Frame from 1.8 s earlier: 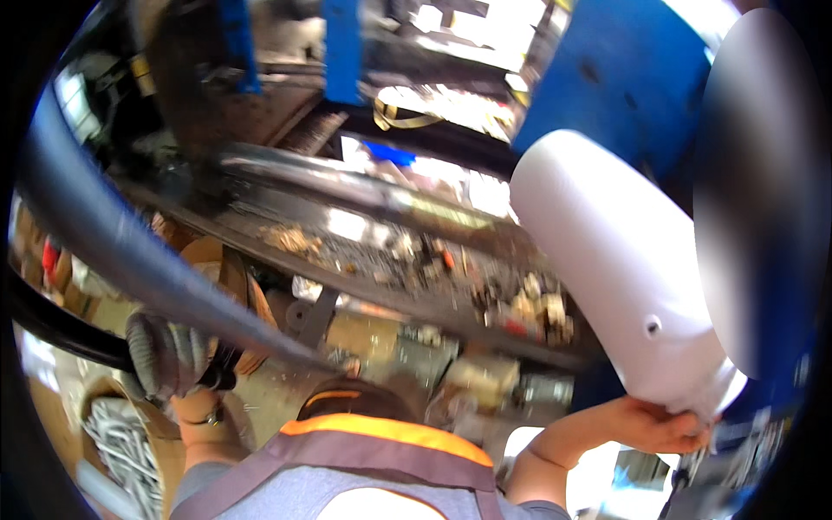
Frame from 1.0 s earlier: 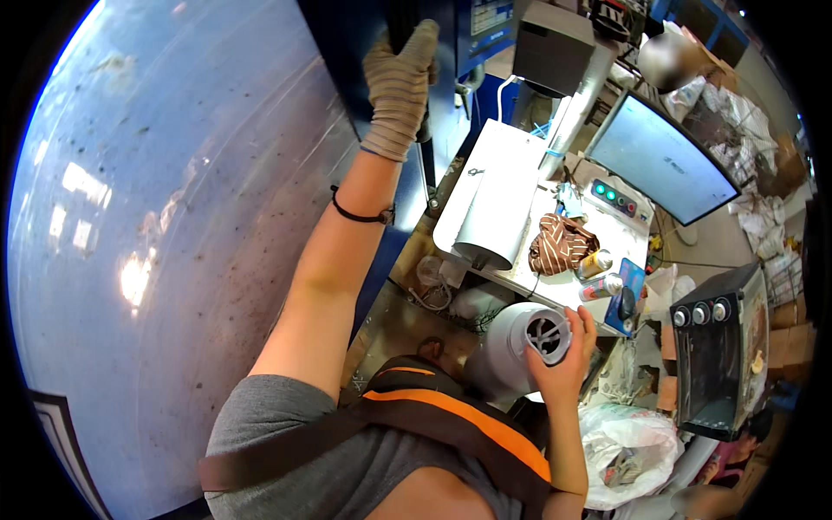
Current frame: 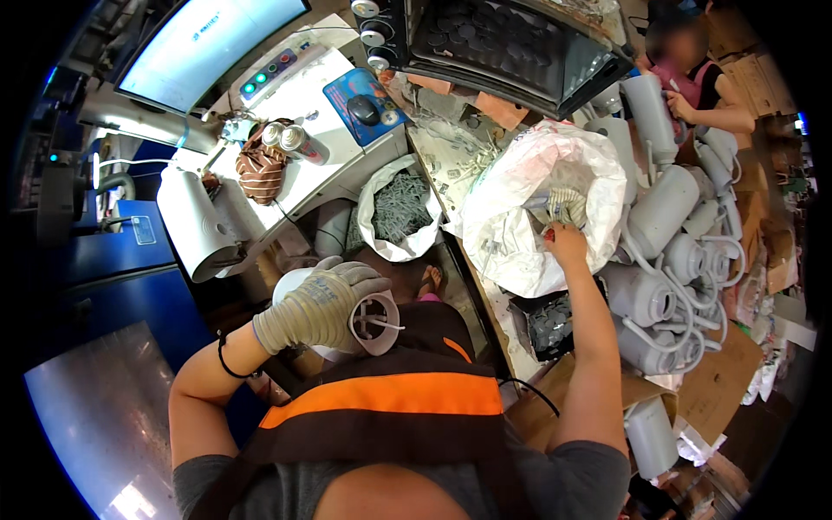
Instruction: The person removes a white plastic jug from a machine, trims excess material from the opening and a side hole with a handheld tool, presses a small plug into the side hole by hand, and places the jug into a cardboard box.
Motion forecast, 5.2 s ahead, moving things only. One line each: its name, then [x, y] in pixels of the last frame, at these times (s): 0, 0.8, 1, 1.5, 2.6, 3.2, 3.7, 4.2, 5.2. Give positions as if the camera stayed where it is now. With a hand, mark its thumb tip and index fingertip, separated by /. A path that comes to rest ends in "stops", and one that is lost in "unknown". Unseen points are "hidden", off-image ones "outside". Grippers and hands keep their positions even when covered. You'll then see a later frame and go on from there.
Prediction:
light grey plastic jug body: [331, 309] [370, 299] [369, 298] [365, 298] [377, 182] [418, 136] [543, 225] [521, 200] [509, 189]
red-handled trimming knife: [547, 231] [501, 268] [468, 271] [487, 295] [435, 291] [551, 227] stops
left hand: [365, 341]/[386, 291] [412, 315]/[432, 271] [415, 316]/[442, 283] [418, 327]/[442, 293] [423, 254]/[429, 222] [419, 175]/[392, 152] [543, 263]/[574, 221] [537, 241]/[543, 227] [561, 237]/[561, 225]
right hand: [552, 232]/[555, 228] [523, 281]/[520, 264] [486, 275]/[491, 264] [500, 305]/[513, 304] [434, 274]/[431, 301] [558, 180]/[562, 181] [604, 170]/[601, 169] [579, 200]/[587, 194] [582, 188]/[590, 162]

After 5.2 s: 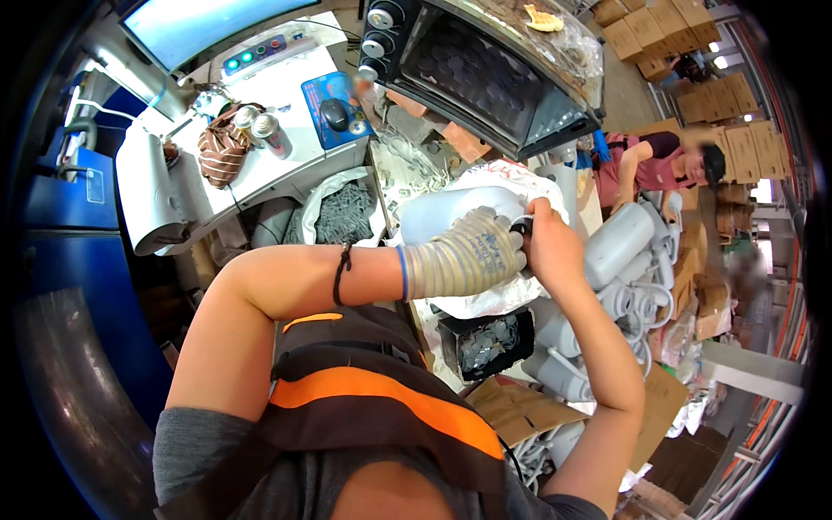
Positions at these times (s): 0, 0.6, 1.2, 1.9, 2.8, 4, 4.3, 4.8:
light grey plastic jug body: [462, 221] [293, 213] [324, 239] [301, 252] [318, 245] [331, 250] [337, 247] [330, 251]
small dark grey round plug: hidden [489, 107] [373, 309] [491, 221] [399, 286] [381, 323] stops
left hand: [500, 269]/[501, 259] [245, 163]/[238, 152] [275, 121]/[287, 128] [239, 145]/[270, 148] [251, 133]/[274, 137] [271, 143]/[284, 147] [275, 136]/[288, 143] [285, 128]/[303, 117]
right hand: [524, 230]/[536, 210] [485, 108]/[490, 104] [377, 309]/[378, 304] [497, 213]/[497, 206] [408, 272]/[402, 271] [387, 318]/[392, 318] stops

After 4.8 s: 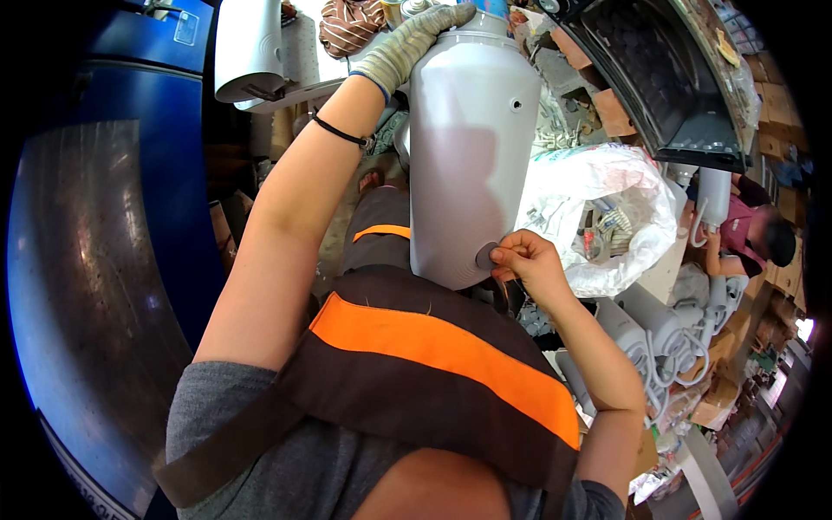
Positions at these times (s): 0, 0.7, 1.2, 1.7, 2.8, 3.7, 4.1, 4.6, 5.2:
light grey plastic jug body: [471, 153] [468, 156] [464, 163] [499, 123] [481, 152] [414, 180] [388, 153] [326, 43] [227, 46]
light grey plastic jug body: [250, 49] [250, 49] [250, 49] [250, 49] [250, 49] [250, 49] [250, 49] [242, 39] [225, 217]
small dark grey round plug: [489, 256] [493, 261] [470, 263] [488, 249] [482, 273] [461, 259] [510, 196] hidden hidden
left hand: [476, 4]/[491, 6] [466, 9]/[486, 15] [451, 10]/[483, 21] outside outside [297, 15]/[343, 11] [322, 28]/[347, 34] [209, 50]/[217, 53] [210, 253]/[220, 246]
right hand: [498, 250]/[502, 250] [498, 260]/[513, 254] [474, 256]/[499, 217] [501, 236]/[490, 223] [493, 282]/[494, 232] [464, 263]/[468, 252] [528, 234]/[545, 188] [456, 92]/[459, 84] [301, 71]/[305, 51]

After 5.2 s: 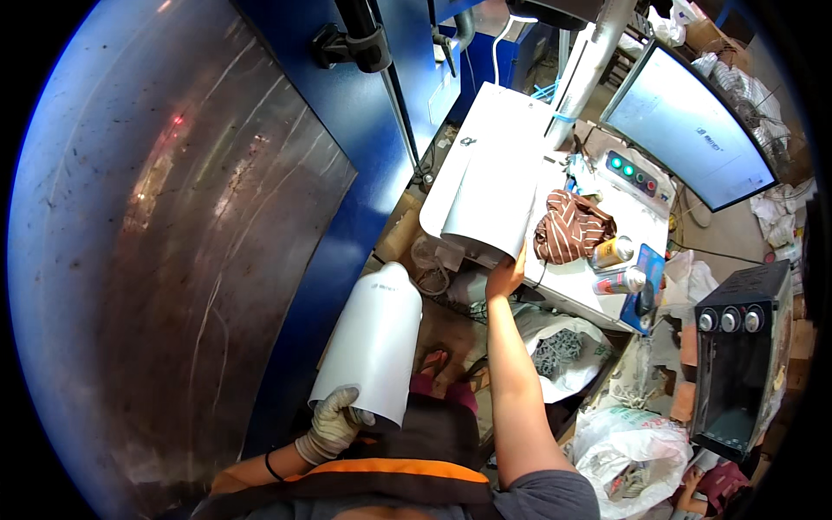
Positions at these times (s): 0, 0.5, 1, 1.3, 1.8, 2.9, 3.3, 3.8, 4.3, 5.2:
light grey plastic jug body: [494, 188] [497, 190] [529, 192] stops
light grey plastic jug body: [370, 344] [394, 357] [498, 399] [555, 467] outside outside outside outside outside outside
curved grey plastic jug handle: hidden hidden hidden hidden outside outside outside [651, 507] outside outside
left hand: [354, 389]/[368, 388] [384, 391]/[396, 389] [492, 457]/[483, 467] [665, 414]/[662, 396] outside outside outside outside outside outside
right hand: [512, 253]/[527, 237] [505, 260]/[526, 244] [501, 460]/[527, 441] outside outside outside outside outside outside outside

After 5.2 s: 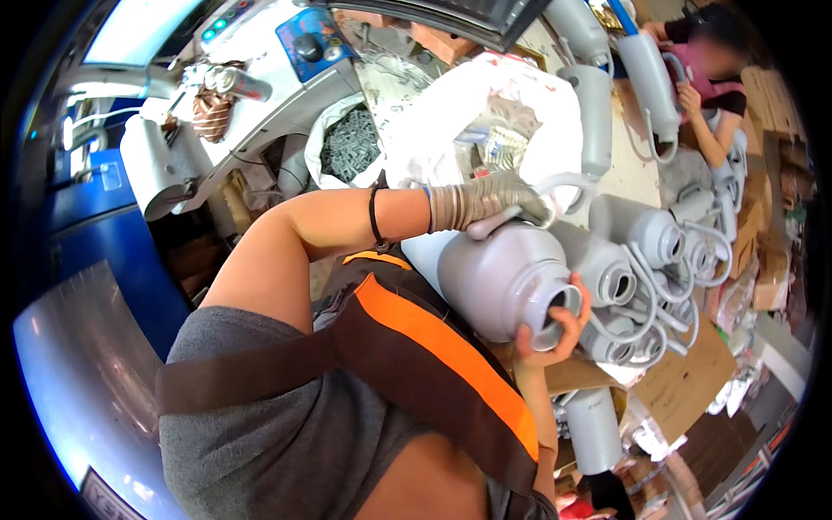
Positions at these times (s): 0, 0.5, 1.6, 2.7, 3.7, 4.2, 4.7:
light grey plastic jug body: [497, 279] [688, 172] hidden hidden hidden hidden hidden
light grey plastic jug body: hidden hidden hidden [116, 456] [131, 298] [195, 224] [224, 262]
curved grey plastic jug handle: [569, 181] [783, 234] hidden hidden hidden hidden hidden
blue sliding machine door with window: [91, 364] [91, 364] [91, 446] outside hidden [53, 393] [64, 374]
left hand: [516, 225]/[536, 221] [371, 58]/outside [56, 375]/[64, 373] [188, 460]/[193, 461] unknown
right hand: [519, 317]/[553, 308] [714, 238]/[756, 246] [141, 276]/[139, 268] [87, 427]/[90, 424] [139, 306]/[132, 298] [170, 231]/[177, 232] [194, 263]/[214, 262]

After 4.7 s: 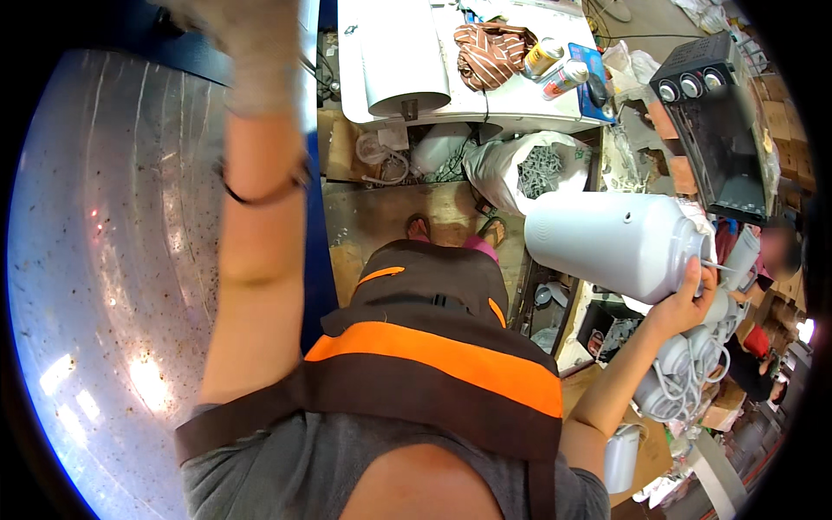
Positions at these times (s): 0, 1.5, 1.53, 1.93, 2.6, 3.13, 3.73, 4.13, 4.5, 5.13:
light grey plastic jug body: [618, 244] [623, 266] [624, 266] [624, 228] [644, 160] [661, 179] [733, 220] [723, 254] [714, 244] [707, 236]
red-handled trimming knife: hidden [694, 282] [695, 282] [671, 289] [668, 251] [708, 261] [737, 274] hidden hidden hidden
left hand: outside [641, 288]/[645, 268] [642, 288]/[646, 268] [641, 293]/[651, 272] [644, 243]/[666, 223] [652, 221]/[671, 200] [723, 245]/[727, 226] [711, 269]/[723, 266] [708, 268]/[709, 263] [712, 282]/[713, 271]
right hand: [695, 260]/[695, 265] [669, 284]/[674, 276] [669, 281]/[675, 274] [654, 297]/[658, 296] [646, 253]/[645, 261] [668, 240]/[662, 257] [679, 247]/[679, 246] [741, 261]/[744, 263] [724, 259]/[727, 263] [722, 259]/[732, 246]

